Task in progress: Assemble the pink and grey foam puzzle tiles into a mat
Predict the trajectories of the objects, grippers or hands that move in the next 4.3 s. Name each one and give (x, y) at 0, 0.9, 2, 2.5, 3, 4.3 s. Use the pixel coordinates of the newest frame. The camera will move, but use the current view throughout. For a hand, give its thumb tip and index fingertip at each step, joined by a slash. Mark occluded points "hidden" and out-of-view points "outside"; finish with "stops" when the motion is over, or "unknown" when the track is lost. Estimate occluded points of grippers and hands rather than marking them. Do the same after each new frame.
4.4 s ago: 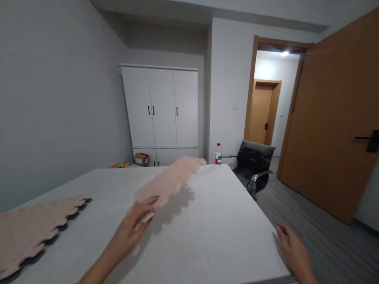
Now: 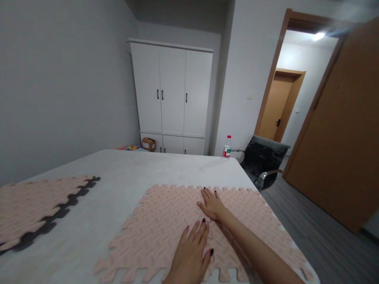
pink foam puzzle tile: (33, 207) (33, 207) hidden hidden (224, 170) (224, 171)
right hand: (199, 203)/(202, 191) (199, 208)/(202, 194) (252, 206)/(253, 197) (253, 198)/(252, 191) unknown

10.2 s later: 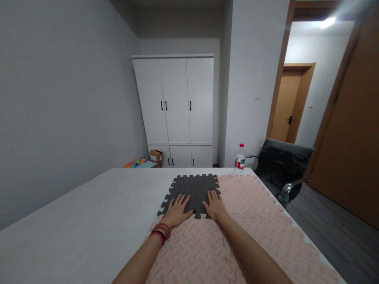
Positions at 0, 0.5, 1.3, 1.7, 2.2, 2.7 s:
right hand: (204, 198)/(209, 188) (207, 196)/(210, 189) (211, 188)/(213, 181) (209, 187)/(214, 181) (209, 183)/(213, 177) (209, 189)/(214, 182)

